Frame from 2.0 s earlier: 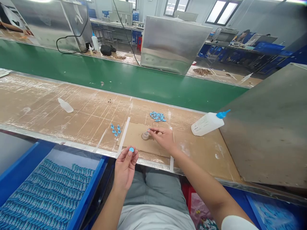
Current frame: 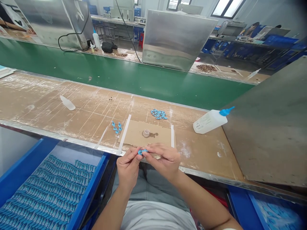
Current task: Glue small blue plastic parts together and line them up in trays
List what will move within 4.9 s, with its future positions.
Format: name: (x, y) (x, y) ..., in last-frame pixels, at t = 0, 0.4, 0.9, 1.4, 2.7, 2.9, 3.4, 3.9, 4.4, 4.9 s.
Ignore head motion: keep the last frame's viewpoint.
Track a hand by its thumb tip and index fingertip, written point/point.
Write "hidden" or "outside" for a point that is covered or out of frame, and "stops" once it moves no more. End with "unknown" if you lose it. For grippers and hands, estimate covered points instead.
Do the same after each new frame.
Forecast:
small round blue plastic cap: (140, 153) (141, 154) (142, 155) (142, 162) (132, 165) (129, 159) (127, 153) (120, 144) (116, 132) (116, 131)
small blue plastic stem piece: (144, 151) (146, 151) (147, 150) (145, 154) (136, 157) (134, 152) (132, 151) (124, 141) (119, 133) (119, 132)
left hand: (141, 157)/(137, 149) (142, 158)/(138, 149) (144, 159)/(140, 152) (146, 168)/(139, 160) (134, 164)/(130, 162) (130, 159)/(127, 156) (127, 160)/(128, 154) (111, 151)/(114, 146) (93, 151)/(96, 150) (96, 154)/(99, 153)
right hand: (145, 154)/(145, 150) (145, 155)/(147, 147) (146, 155)/(148, 148) (143, 160)/(143, 150) (132, 161)/(131, 151) (130, 158)/(132, 147) (129, 154)/(131, 146) (124, 143)/(124, 139) (118, 134)/(118, 133) (117, 133)/(119, 132)

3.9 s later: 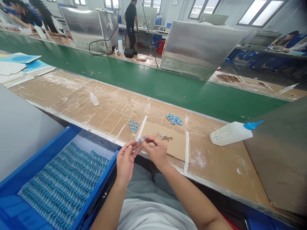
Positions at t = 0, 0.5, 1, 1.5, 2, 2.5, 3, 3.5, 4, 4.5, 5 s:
small round blue plastic cap: (139, 141) (133, 130) (133, 129) hidden hidden hidden hidden hidden hidden hidden hidden
small blue plastic stem piece: (143, 139) (136, 131) (136, 130) hidden hidden hidden hidden hidden hidden hidden hidden
bunch of glued blue plastic parts: (134, 127) (134, 127) (134, 127) (134, 127) (127, 120) (127, 122) (127, 123) (129, 123) (130, 120) (99, 159) (101, 147)
left hand: (131, 146)/(134, 142) (114, 143)/(116, 142) (116, 146)/(118, 146) (119, 173)/(122, 174) (118, 196)/(123, 196) unknown
right hand: (143, 140)/(143, 137) (135, 132)/(135, 131) (134, 131)/(135, 130) (131, 131)/(140, 120) (123, 121)/(127, 120) (124, 122)/(126, 122) (124, 123)/(126, 122) (124, 123)/(127, 122) (125, 122)/(128, 121) (89, 155)/(96, 155) (98, 149)/(100, 149)

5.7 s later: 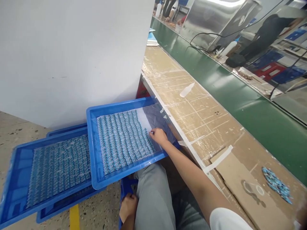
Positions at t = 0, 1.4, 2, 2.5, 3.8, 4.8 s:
right hand: (150, 132)/(151, 132) (148, 135)/(149, 136) (157, 133)/(159, 133) (154, 135)/(154, 135) (146, 125)/(145, 123) (146, 128)/(145, 126)

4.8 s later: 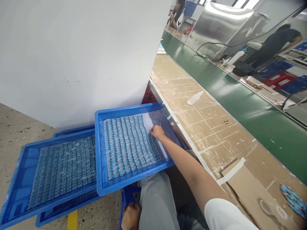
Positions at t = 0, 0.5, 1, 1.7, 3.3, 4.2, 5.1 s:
right hand: (152, 133)/(151, 131) (157, 129)/(158, 130) (157, 134)/(158, 133) (156, 134)/(156, 134) (156, 128)/(156, 128) (157, 135)/(156, 131) (155, 131)/(156, 132)

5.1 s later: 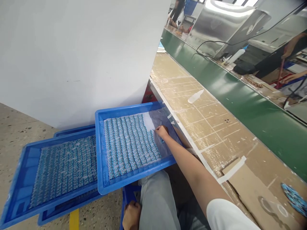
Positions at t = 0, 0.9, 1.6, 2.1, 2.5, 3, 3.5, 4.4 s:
right hand: (155, 131)/(156, 131) (151, 128)/(150, 127) (151, 129)/(150, 129) (160, 136)/(162, 135) (160, 137)/(159, 134) (160, 134)/(160, 133) (159, 136)/(160, 134) (149, 128)/(148, 126)

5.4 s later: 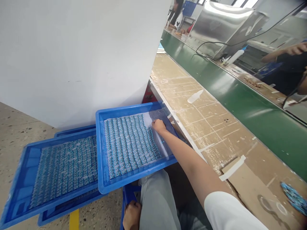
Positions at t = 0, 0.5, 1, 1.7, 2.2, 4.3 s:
right hand: (153, 124)/(154, 124) (161, 135)/(163, 134) (155, 129)/(156, 127) (156, 133)/(158, 133) (157, 133)/(157, 132) (154, 124)/(155, 124)

